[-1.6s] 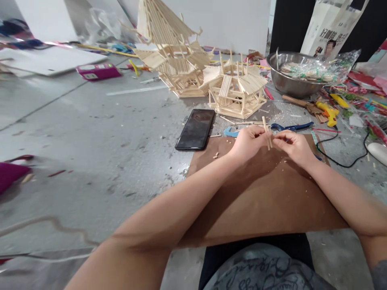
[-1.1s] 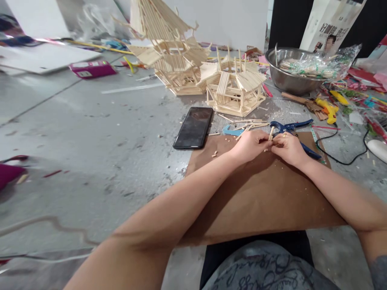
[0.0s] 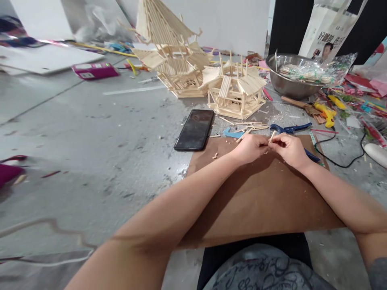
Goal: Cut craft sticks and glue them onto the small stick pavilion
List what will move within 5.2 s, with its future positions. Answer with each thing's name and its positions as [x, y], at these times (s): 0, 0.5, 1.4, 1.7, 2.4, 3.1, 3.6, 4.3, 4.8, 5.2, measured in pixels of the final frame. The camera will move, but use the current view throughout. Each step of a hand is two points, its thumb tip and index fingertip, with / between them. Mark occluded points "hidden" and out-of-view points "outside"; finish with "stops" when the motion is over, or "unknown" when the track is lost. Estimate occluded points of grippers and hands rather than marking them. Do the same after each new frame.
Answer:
blue ratchet cutter: [288, 131] [288, 131] [287, 134] [288, 134] [295, 116] [304, 117] [285, 130] [280, 138] stops
thin wooden craft stick: [272, 139] [273, 139] [264, 131] [262, 128] [264, 129] [267, 129] [268, 129] [272, 133] stops
left hand: [270, 147]/[266, 155] [271, 149]/[272, 154] [269, 141]/[265, 149] [268, 138]/[265, 144] unknown
right hand: [269, 144]/[267, 144] [272, 144]/[270, 145] [282, 142]/[290, 137] [287, 143]/[296, 141] [290, 131]/[294, 131] [294, 133]/[285, 123] [290, 142]/[283, 125] [287, 146]/[280, 131] stops

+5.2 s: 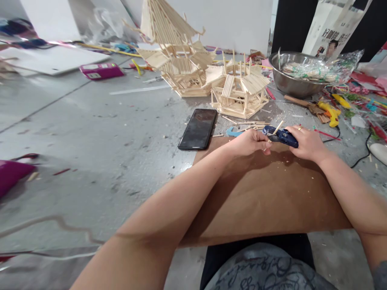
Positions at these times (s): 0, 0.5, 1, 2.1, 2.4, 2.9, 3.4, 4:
blue ratchet cutter: [284, 137] [284, 137] [283, 137] [283, 136] [284, 134] [286, 133] [291, 125] [285, 130]
thin wooden craft stick: [275, 132] [275, 133] [275, 133] [273, 131] [274, 129] [275, 127] [279, 119] [277, 121]
left hand: [273, 147]/[270, 153] [274, 147]/[270, 154] [273, 148]/[270, 154] [273, 144]/[269, 151] [276, 142]/[273, 147] [274, 139]/[274, 142] [269, 141]/[270, 143] [271, 134]/[270, 128]
right hand: [291, 145]/[284, 131] [291, 145]/[284, 130] [291, 145]/[285, 131] [288, 145]/[285, 139] [287, 144]/[287, 144] [288, 145]/[288, 144] [291, 137]/[290, 136] [287, 142]/[288, 136]

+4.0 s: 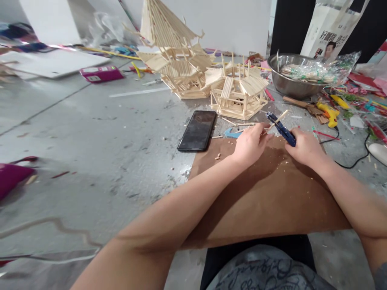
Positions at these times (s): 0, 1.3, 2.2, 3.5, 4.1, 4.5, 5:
thin wooden craft stick: [276, 122] [277, 127] [275, 132] [278, 130] [277, 127] [273, 124] [277, 127]
left hand: [270, 135]/[269, 129] [270, 134]/[268, 139] [267, 137]/[270, 135] [275, 137]/[267, 143] [274, 133]/[266, 141] [272, 130]/[269, 134] [276, 133]/[269, 140]
right hand: [286, 143]/[287, 137] [282, 147]/[280, 128] [278, 147]/[277, 129] [285, 146]/[282, 129] [285, 146]/[282, 137] [285, 146]/[283, 133] [285, 146]/[281, 129]

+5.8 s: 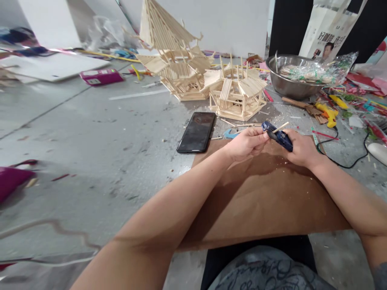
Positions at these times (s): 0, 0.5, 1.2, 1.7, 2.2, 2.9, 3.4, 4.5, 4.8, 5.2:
blue ratchet cutter: [280, 137] [279, 133] [284, 131] [292, 128] [292, 127] [292, 127] [292, 127] [292, 127] [292, 129] [294, 121]
thin wooden craft stick: [276, 130] [273, 125] [274, 128] [272, 133] [274, 141] [274, 139] [274, 147] [265, 132] stops
left hand: [272, 136]/[266, 142] [273, 131]/[267, 138] [273, 132]/[267, 140] [266, 136]/[265, 142] [272, 143]/[269, 149] [271, 143]/[266, 149] [276, 151]/[273, 157] [267, 135]/[269, 136] [267, 135]/[267, 135] [265, 132]/[266, 132]
right hand: [283, 148]/[279, 134] [283, 145]/[280, 130] [285, 140]/[285, 118] [289, 131]/[294, 116] [276, 144]/[277, 142] [276, 142]/[279, 147] [277, 149]/[279, 155] [286, 135]/[283, 120] [290, 137]/[298, 133] [295, 131]/[301, 127]

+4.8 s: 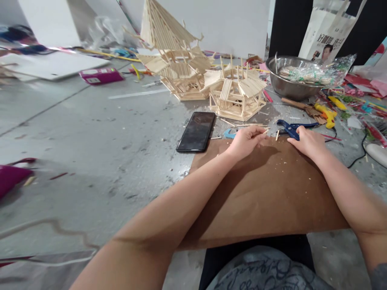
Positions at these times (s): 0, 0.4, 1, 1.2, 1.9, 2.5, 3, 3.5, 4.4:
blue ratchet cutter: [291, 130] [293, 121] [298, 118] [294, 122] [299, 118] [298, 120] [301, 124] [304, 115] [269, 123]
thin wooden craft stick: [264, 132] [265, 130] [260, 128] [264, 132] [241, 112] [252, 107] [258, 110] [252, 117] [258, 129]
left hand: [267, 135]/[266, 136] [264, 132]/[266, 133] [260, 131]/[262, 137] [265, 135]/[265, 141] [245, 121]/[248, 128] [252, 111]/[253, 117] [259, 116]/[259, 122] [254, 118]/[256, 123] [256, 129]/[259, 135]
right hand: [290, 138]/[297, 133] [294, 131]/[300, 128] [291, 136]/[294, 142] [290, 139]/[288, 136] [298, 137]/[287, 122] [297, 137]/[288, 123] [295, 135]/[287, 123] [299, 132]/[291, 120] [278, 141]/[274, 126]

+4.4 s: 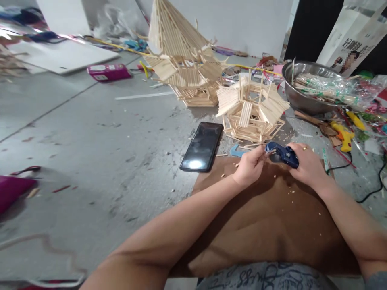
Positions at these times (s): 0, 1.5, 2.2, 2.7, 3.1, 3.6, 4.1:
blue ratchet cutter: [284, 155] [285, 155] [285, 155] [284, 154] [298, 141] [302, 147] [302, 147]
thin wooden craft stick: [269, 152] [268, 153] [268, 152] [268, 152] [269, 147] [274, 147] [261, 128]
yellow hot glue gun: [343, 135] [343, 135] [343, 135] [343, 135] [343, 135] [339, 129] [345, 134]
left hand: [267, 154]/[269, 158] [265, 158]/[274, 158] [270, 157]/[267, 165] [270, 155]/[269, 161] [270, 152]/[270, 151] [271, 155]/[268, 162] [261, 134]/[263, 140]
right hand: [288, 164]/[286, 148] [290, 165]/[287, 149] [291, 165]/[288, 153] [291, 166]/[290, 155] [295, 148]/[305, 140] [334, 130]/[336, 129] [343, 136]/[346, 146]

